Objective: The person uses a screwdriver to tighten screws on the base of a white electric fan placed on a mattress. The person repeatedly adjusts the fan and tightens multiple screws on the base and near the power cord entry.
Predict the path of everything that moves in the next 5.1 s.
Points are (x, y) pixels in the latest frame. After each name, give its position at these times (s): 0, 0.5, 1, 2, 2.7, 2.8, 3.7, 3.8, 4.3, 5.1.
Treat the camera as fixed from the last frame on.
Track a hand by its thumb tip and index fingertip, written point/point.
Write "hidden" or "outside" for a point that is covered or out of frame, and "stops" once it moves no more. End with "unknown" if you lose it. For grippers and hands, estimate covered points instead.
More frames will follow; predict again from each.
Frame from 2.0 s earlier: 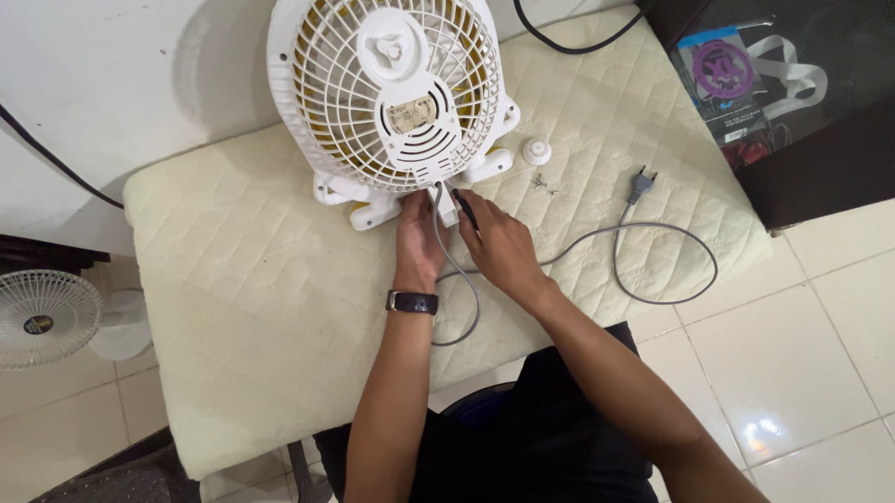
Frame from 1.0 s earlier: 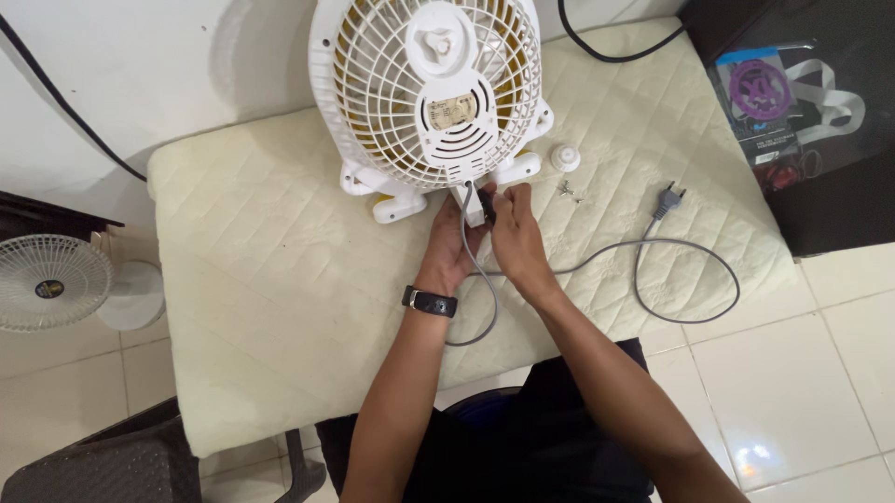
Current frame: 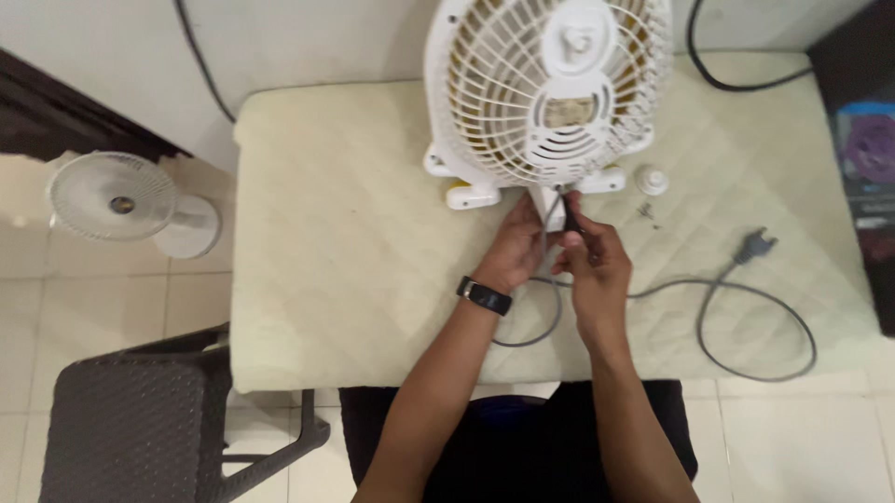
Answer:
white electric fan with yellow blades: (548, 87) (558, 89) (560, 84) (563, 84) (563, 88) (554, 87) (538, 70) (537, 72) (539, 70) (534, 59)
black-handled screwdriver: (571, 221) (569, 225) (571, 225) (574, 225) (586, 236) (585, 237) (574, 222) stops
left hand: (553, 212)/(557, 181) (552, 218)/(557, 186) (554, 213)/(559, 185) (555, 213)/(563, 186) (563, 218)/(568, 188) (558, 214)/(565, 189) (549, 203)/(556, 180) (549, 202)/(557, 181) (547, 204)/(554, 182) (427, 120)/(445, 114)
right hand: (570, 235)/(571, 218) (565, 234)/(571, 213) (573, 234)/(571, 220) (582, 229)/(576, 234) (580, 247)/(587, 225) (580, 252)/(588, 229) (572, 243)/(580, 219) (568, 242)/(577, 219) (570, 238)/(577, 218) (565, 239)/(569, 220)

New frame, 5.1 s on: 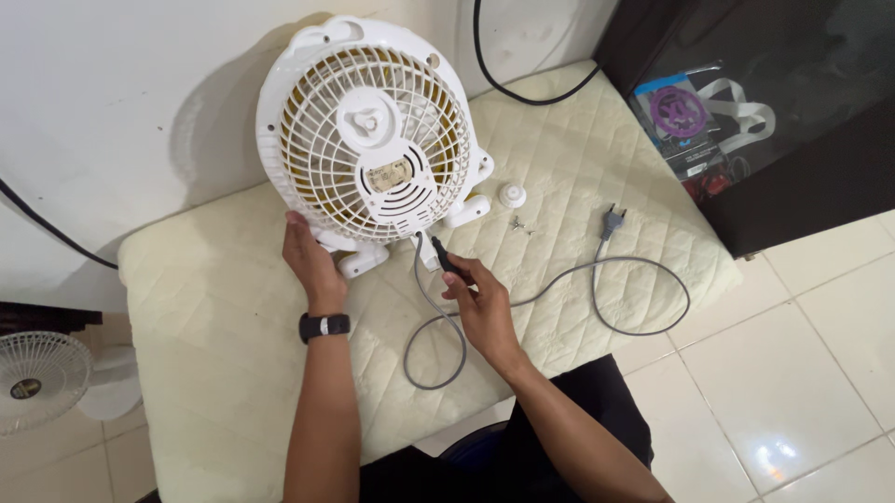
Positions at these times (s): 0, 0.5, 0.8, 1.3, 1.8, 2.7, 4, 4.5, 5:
white electric fan with yellow blades: (369, 140) (405, 128) (405, 133) (409, 131) (408, 129) (407, 133) (345, 158) stops
black-handled screwdriver: (446, 261) (465, 251) (459, 240) (464, 237) (460, 235) (473, 238) (415, 253) (417, 258) (414, 250)
left hand: (293, 219)/(312, 208) (323, 199)/(340, 207) (331, 203)/(341, 200) (342, 204)/(349, 199) (341, 204)/(350, 199) (340, 204)/(350, 200) (278, 239)/(290, 232) stops
right hand: (448, 278)/(448, 260) (467, 262)/(469, 243) (461, 255)/(463, 232) (466, 248)/(470, 240) (463, 238)/(467, 240) (477, 231)/(470, 241) (421, 260)/(422, 254) (408, 263)/(409, 247) (415, 249)/(418, 253)

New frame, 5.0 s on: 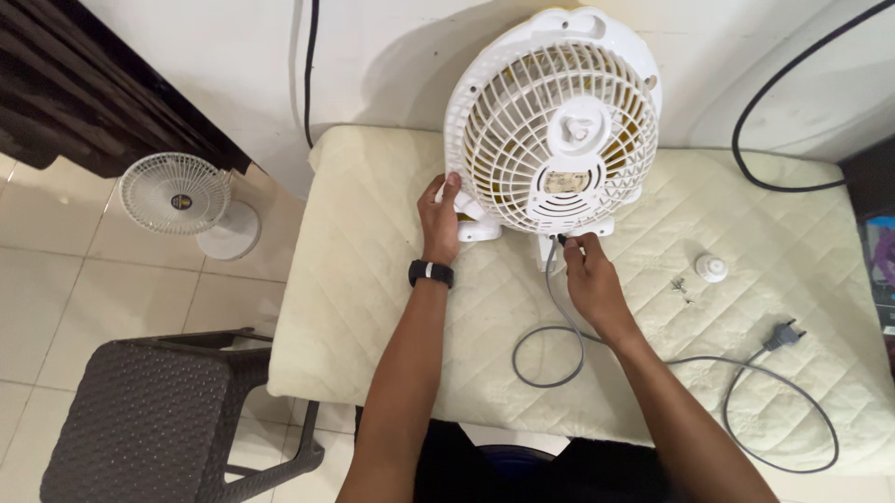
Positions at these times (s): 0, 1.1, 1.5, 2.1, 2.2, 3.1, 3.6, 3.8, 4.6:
white electric fan with yellow blades: (554, 129) (521, 131) (520, 133) (514, 135) (516, 139) (520, 129) (516, 125) stops
black-handled screwdriver: (566, 243) (547, 237) (541, 240) (540, 239) (541, 241) (542, 236) (547, 236) (550, 239) (556, 234)
left hand: (455, 176)/(464, 176) (425, 188)/(432, 175) (424, 190)/(434, 174) (422, 193)/(430, 173) (424, 192)/(433, 176) (426, 182)/(440, 177) stops
right hand: (569, 243)/(567, 247) (556, 232)/(548, 233) (546, 241)/(548, 238) (543, 239)/(542, 236) (542, 240)/(543, 234) (546, 231)/(540, 244) (546, 225)/(548, 237) (552, 230)/(546, 234) (550, 233)/(551, 227)

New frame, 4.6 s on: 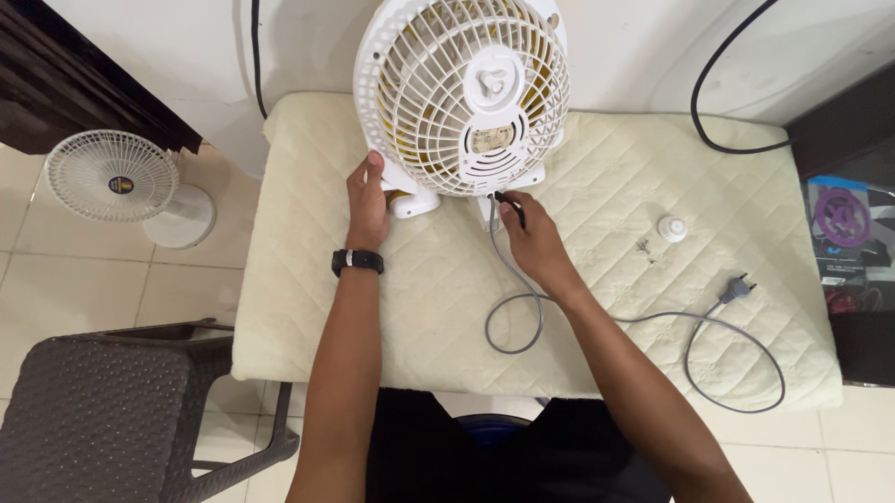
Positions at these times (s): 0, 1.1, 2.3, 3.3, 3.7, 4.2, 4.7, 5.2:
black-handled screwdriver: (510, 205) (503, 198) (501, 201) (526, 211) (537, 212) (513, 207) (504, 200) (501, 195)
left hand: (373, 154)/(395, 152) (377, 155)/(396, 149) (378, 160)/(396, 152) (378, 158)/(388, 141) (394, 159)/(395, 144) stops
right hand: (505, 205)/(506, 198) (512, 192)/(505, 198) (504, 196)/(499, 191) (539, 205)/(523, 218) (545, 220)/(535, 220) (518, 212)/(519, 213) (508, 209)/(515, 209) (509, 199)/(513, 199)

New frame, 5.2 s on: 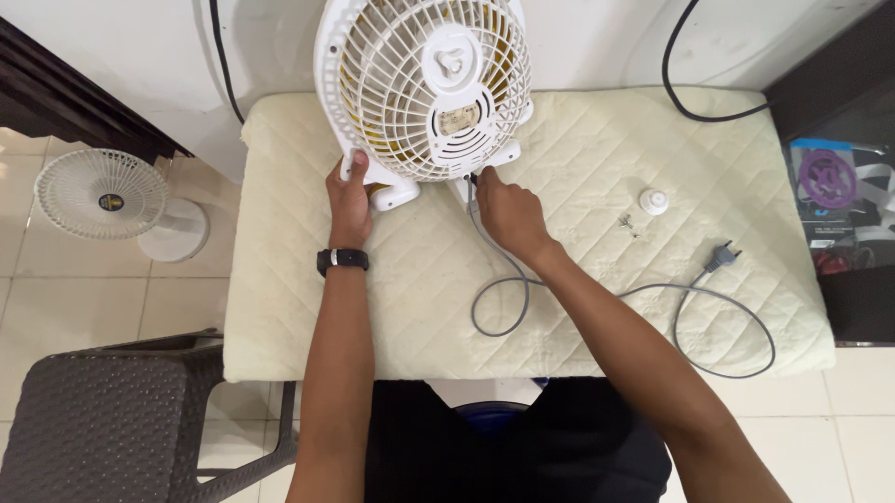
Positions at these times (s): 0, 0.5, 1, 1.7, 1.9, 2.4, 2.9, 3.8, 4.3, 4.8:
white electric fan with yellow blades: (422, 81) (425, 82) (425, 83) (428, 82) (431, 84) (437, 90) (437, 78) (440, 89) stops

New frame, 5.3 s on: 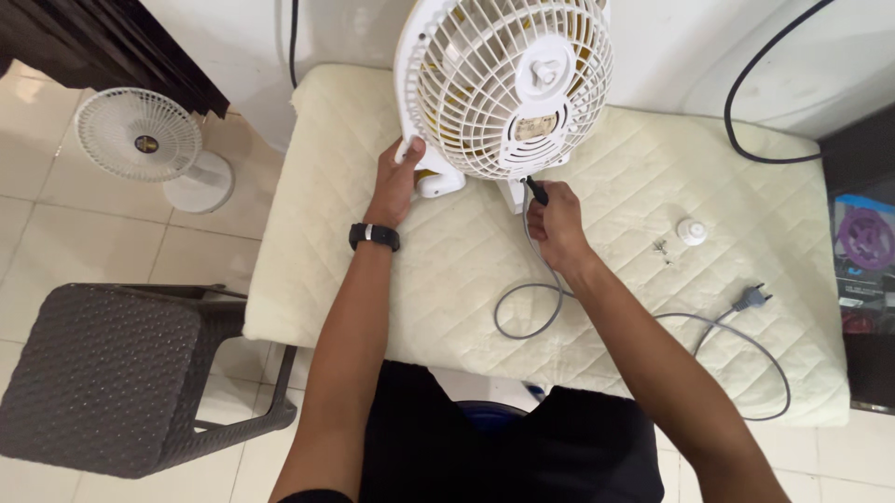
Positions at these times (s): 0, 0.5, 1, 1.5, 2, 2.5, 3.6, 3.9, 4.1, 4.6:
white electric fan with yellow blades: (502, 81) (498, 90) (474, 179) (476, 177) (493, 180) (493, 180) (561, 189) (640, 203) (650, 203) (673, 194)
black-handled screwdriver: (538, 193) (563, 212) (621, 265) (616, 244) (544, 264) (535, 271) (567, 251) (652, 273) (658, 280) (657, 282)
left hand: (418, 137)/(432, 132) (418, 155)/(429, 155) (393, 210)/(407, 223) (397, 201)/(367, 187) (551, 259)/(561, 243) (539, 274)/(540, 256) (581, 260)/(575, 250) (660, 288)/(657, 271) (661, 294)/(665, 277) (654, 293)/(667, 281)
right hand: (549, 182)/(534, 189) (557, 214)/(561, 212) (643, 264)/(628, 259) (604, 255)/(604, 235) (525, 273)/(530, 248) (518, 276)/(518, 249) (662, 215)/(638, 250) (732, 257)/(699, 288) (736, 261)/(703, 284) (741, 277)/(752, 273)

